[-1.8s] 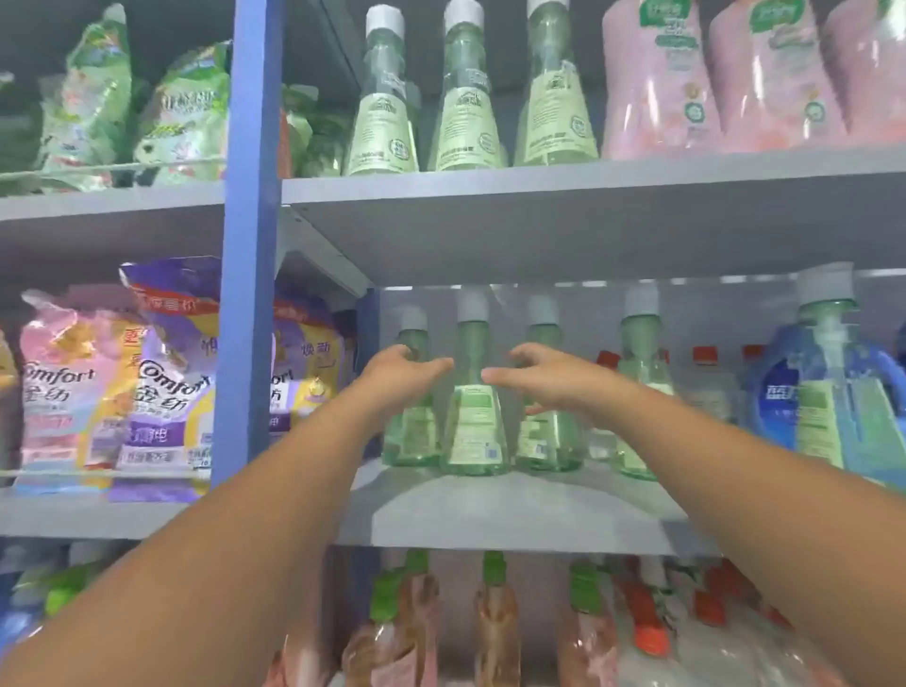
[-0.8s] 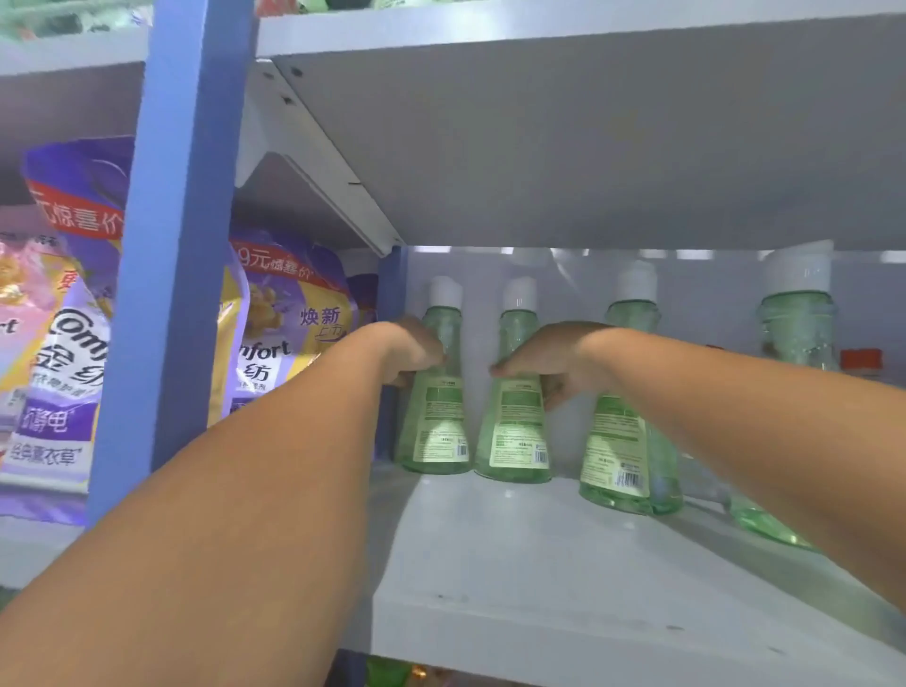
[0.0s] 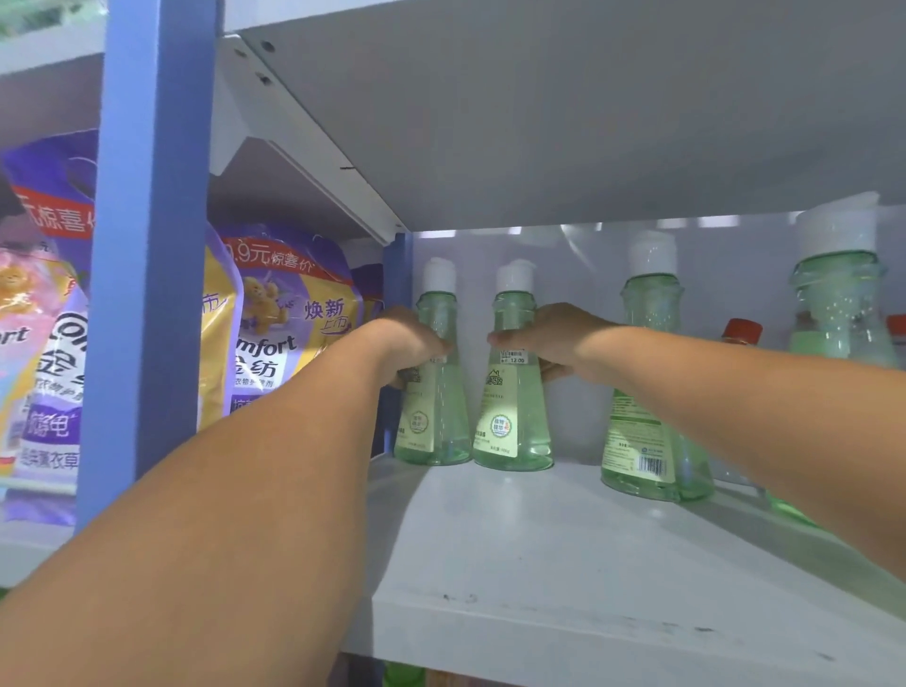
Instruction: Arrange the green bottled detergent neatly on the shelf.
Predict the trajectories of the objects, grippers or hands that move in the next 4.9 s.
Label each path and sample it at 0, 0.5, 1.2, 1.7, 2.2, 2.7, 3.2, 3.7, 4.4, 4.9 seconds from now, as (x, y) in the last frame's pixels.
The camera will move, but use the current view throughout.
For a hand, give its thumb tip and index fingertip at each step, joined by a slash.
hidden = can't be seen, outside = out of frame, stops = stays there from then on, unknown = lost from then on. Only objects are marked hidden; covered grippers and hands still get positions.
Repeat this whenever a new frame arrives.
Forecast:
green pump bottle: (435, 380) (432, 379) (449, 365) stops
green pump bottle: (654, 394) (654, 394) (654, 394) (578, 383) (443, 382) (428, 379) (405, 379) stops
green pump bottle: (842, 375) (842, 375) (842, 391) (747, 388) (597, 385) stops
left hand: (449, 349)/(427, 342) (456, 349)/(429, 349) (610, 300)/(570, 302) (616, 323)/(558, 321) (461, 306)/(439, 307) (463, 319)/(429, 314) (425, 307)/(393, 315) (427, 308)/(412, 316) (415, 306)/(396, 314) (419, 311)/(390, 323)
right hand: (487, 340)/(502, 340) (494, 347)/(505, 350) (861, 254)/(876, 281) (728, 332)/(732, 334) (555, 350)/(601, 345) (579, 342)/(580, 347) (577, 336)/(596, 341) (568, 329)/(601, 344) (578, 325)/(601, 346) (576, 333)/(597, 344)

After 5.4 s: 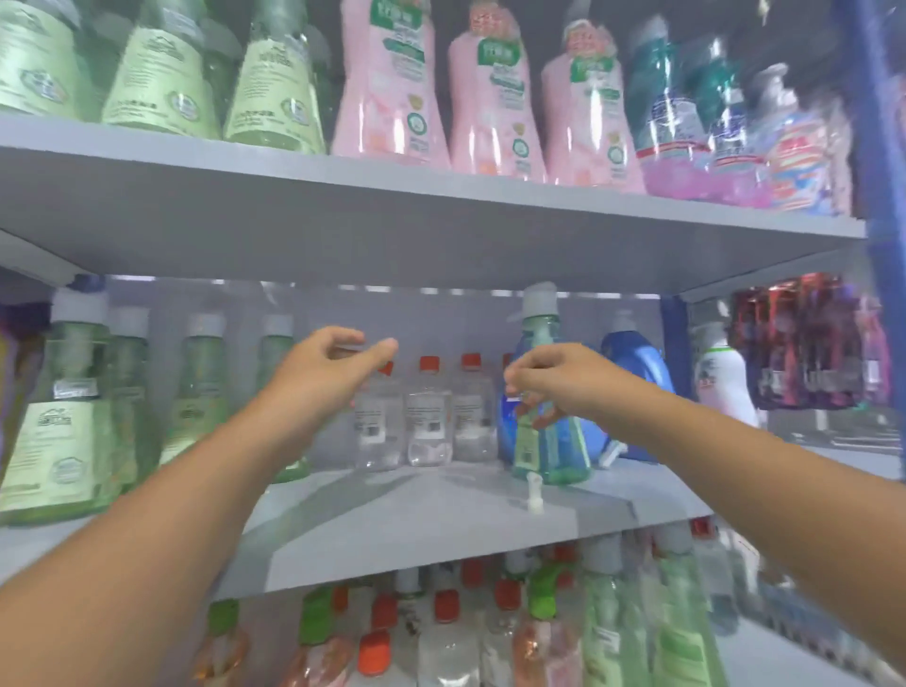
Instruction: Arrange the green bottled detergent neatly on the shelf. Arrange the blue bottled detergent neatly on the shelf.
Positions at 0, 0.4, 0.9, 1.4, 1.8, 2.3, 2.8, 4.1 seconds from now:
green pump bottle: (546, 404) (555, 398) (285, 413) (199, 415) (199, 415) (199, 415) hidden hidden
blue pump detergent bottle: (515, 411) (515, 411) (526, 404) (458, 410) (458, 409) (431, 412) (256, 468) hidden
blue pump detergent bottle: (637, 385) (637, 385) (637, 385) (637, 385) (636, 395) (625, 403) (635, 349) hidden
left hand: (394, 344)/(373, 344) (583, 396)/(551, 380) (333, 405)/(240, 378) (462, 390)/(395, 357) (492, 406)/(463, 396) (485, 402)/(420, 393) (379, 467)/(223, 399) unknown
right hand: (509, 380)/(508, 389) (603, 414)/(610, 407) (550, 415)/(574, 419) (539, 377)/(539, 371) (623, 425)/(652, 412) (630, 431)/(624, 402) (669, 398)/(641, 356) unknown

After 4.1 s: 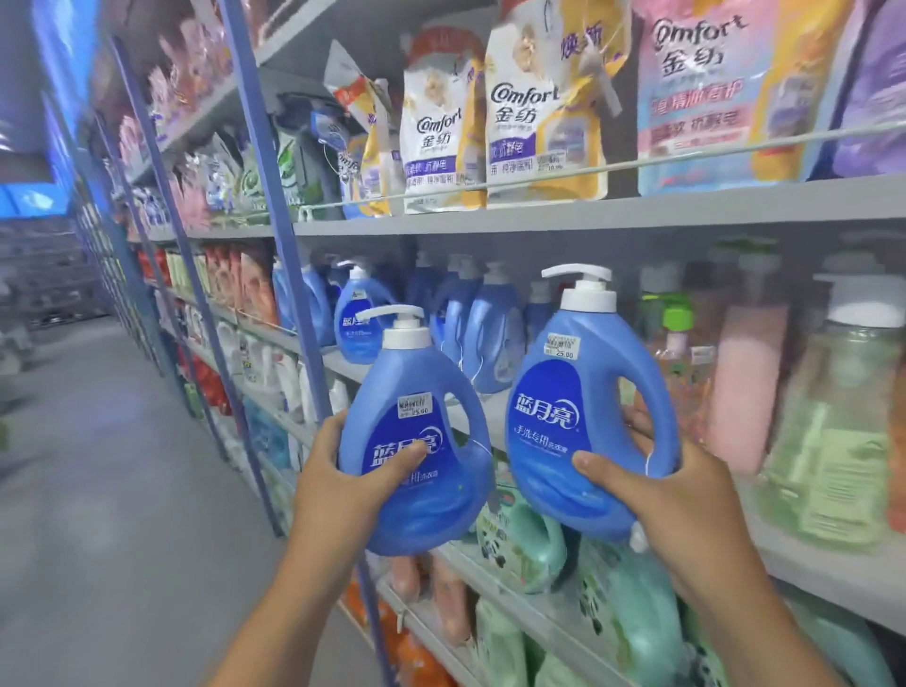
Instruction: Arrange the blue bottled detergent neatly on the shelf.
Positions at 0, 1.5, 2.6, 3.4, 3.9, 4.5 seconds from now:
blue pump detergent bottle: (413, 446) (346, 310) (352, 297) (388, 306) (388, 306) (399, 311)
blue pump detergent bottle: (587, 418) (419, 330) (370, 316) (390, 323) stops
blue pump detergent bottle: hidden (409, 293) (409, 293) (422, 289) (429, 293) (385, 282)
left hand: (424, 452)/(379, 414) (353, 312)/(343, 296) (371, 305)/(364, 290) (418, 286)/(418, 278) (435, 301)/(418, 276) (401, 308)/(408, 290)
right hand: (579, 465)/(600, 421) (406, 313)/(440, 285) (373, 282)/(392, 277) (395, 290)/(406, 290) (398, 293)/(405, 282) (387, 293)/(408, 288)

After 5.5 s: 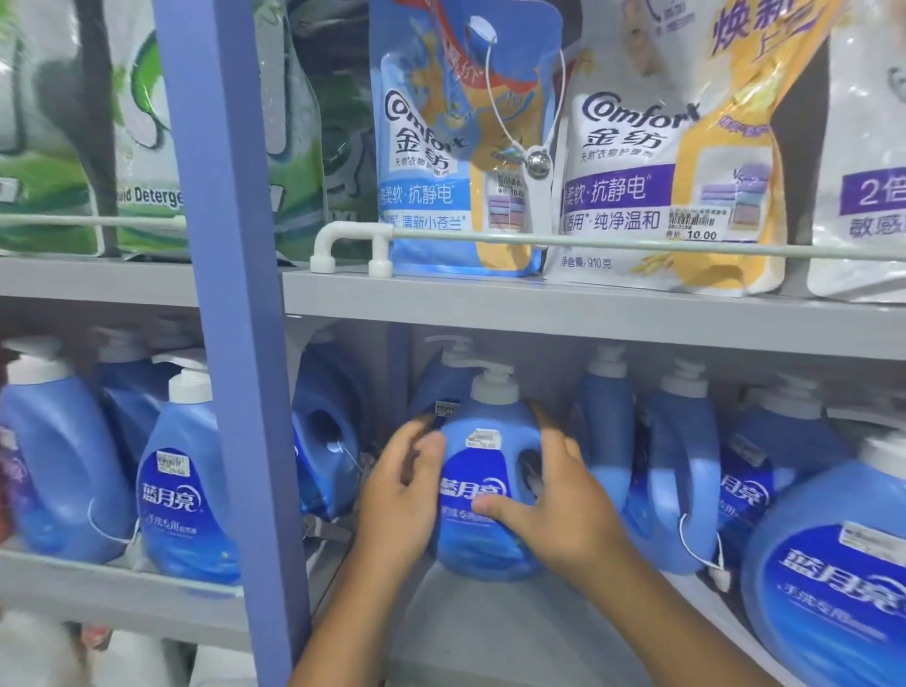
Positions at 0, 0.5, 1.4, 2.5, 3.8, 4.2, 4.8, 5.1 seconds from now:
blue pump detergent bottle: (488, 484) (453, 458) (452, 458) (449, 458) (493, 413) stops
blue pump detergent bottle: (604, 425) (594, 450) (570, 431) (561, 423) hidden hidden hidden hidden
blue pump detergent bottle: (678, 475) (678, 475) (678, 475) (648, 473) (559, 426) stops
blue pump detergent bottle: (838, 581) (838, 581) (838, 581) (838, 581) (838, 581) (872, 598) (520, 549) (450, 521)
blue pump detergent bottle: hidden hidden outside outside outside outside outside (655, 552)
left hand: (443, 438)/(435, 418) (465, 474)/(396, 421) (458, 492)/(392, 428) (455, 497)/(388, 429) (854, 592)/(771, 484) (887, 608)/(797, 508) (513, 555)/(472, 476) (431, 516)/(390, 451)
right hand: (473, 499)/(520, 422) (564, 396)/(615, 369) (539, 393)/(606, 361) (685, 477)/(696, 461) outside outside outside (634, 523)/(662, 461)

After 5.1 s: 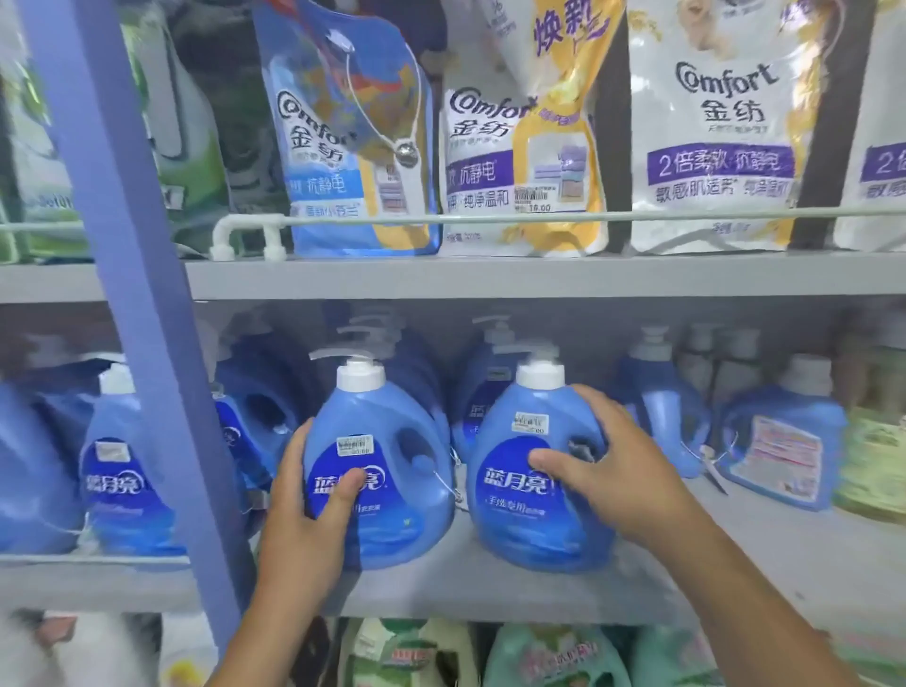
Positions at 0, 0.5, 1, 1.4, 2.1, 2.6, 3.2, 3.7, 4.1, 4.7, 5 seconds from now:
blue pump detergent bottle: (660, 408) (660, 408) (643, 435) (688, 465) (522, 464) stops
blue pump detergent bottle: (377, 475) (375, 459) (379, 460) (379, 460) (377, 463) (377, 461) (378, 463) (378, 462) (376, 459) (362, 462) (362, 462)
blue pump detergent bottle: (539, 475) (510, 430) (485, 390) stops
left hand: (355, 470)/(317, 420) (354, 470)/(315, 431) (355, 471)/(319, 431) (367, 474)/(321, 431) (384, 497)/(322, 438) (382, 493)/(322, 434) (366, 478)/(327, 432) (371, 477)/(316, 429) (388, 495)/(322, 430) (521, 483)/(463, 402) (546, 467)/(492, 404)
right hand: (528, 456)/(548, 402) (509, 406)/(535, 367) (616, 394)/(647, 406) (654, 420)/(693, 408) (514, 436)/(529, 394) (518, 453)/(548, 392) (555, 336)/(525, 376) (607, 362)/(570, 367) (499, 502)/(554, 396) (517, 505)/(550, 430) (797, 401)/(829, 406)

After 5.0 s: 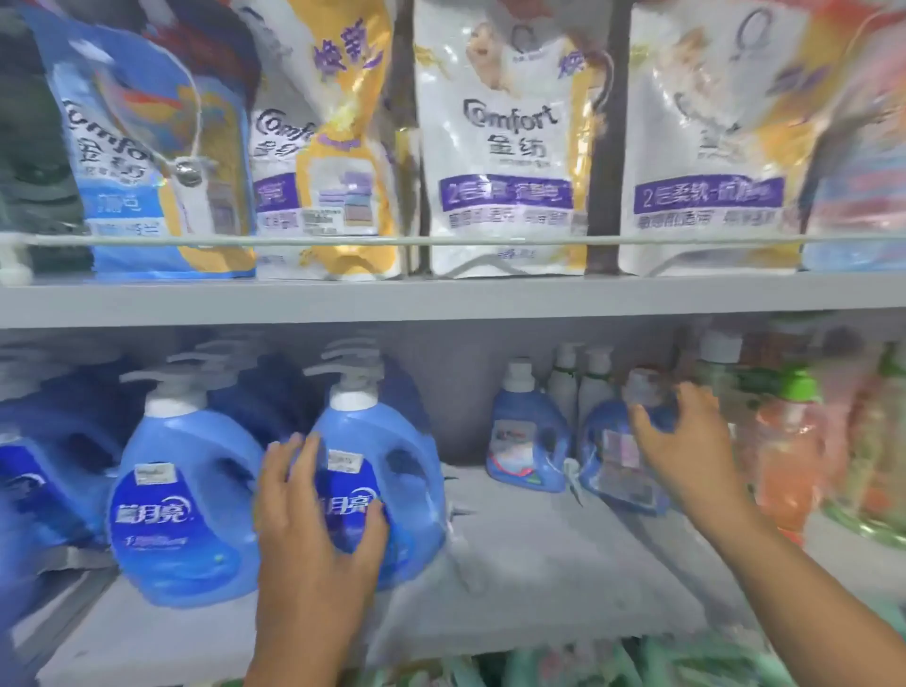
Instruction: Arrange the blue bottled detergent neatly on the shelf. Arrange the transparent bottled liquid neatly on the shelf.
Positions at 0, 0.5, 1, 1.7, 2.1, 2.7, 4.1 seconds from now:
small blue capped detergent bottle: (525, 435) (539, 429) (544, 453) (527, 406) (559, 427) stops
small blue capped detergent bottle: (627, 450) (663, 468) (664, 466) (562, 486) (553, 480) (551, 482) (567, 486)
clear bottle with red cap: hidden (539, 380) (539, 380) (539, 380) (539, 380) (539, 380) (608, 512)
left hand: (379, 495)/(319, 433) (553, 412)/(535, 402) (546, 457)/(526, 411) (523, 466)/(533, 431) (517, 440)/(500, 425) (518, 447)/(486, 421) (689, 543)/(628, 468)
right hand: (630, 413)/(654, 416) (617, 445)/(652, 430) (639, 474)/(624, 421) (562, 492)/(568, 434) (547, 490)/(566, 449) (585, 416)/(588, 415) (664, 381)/(674, 388)

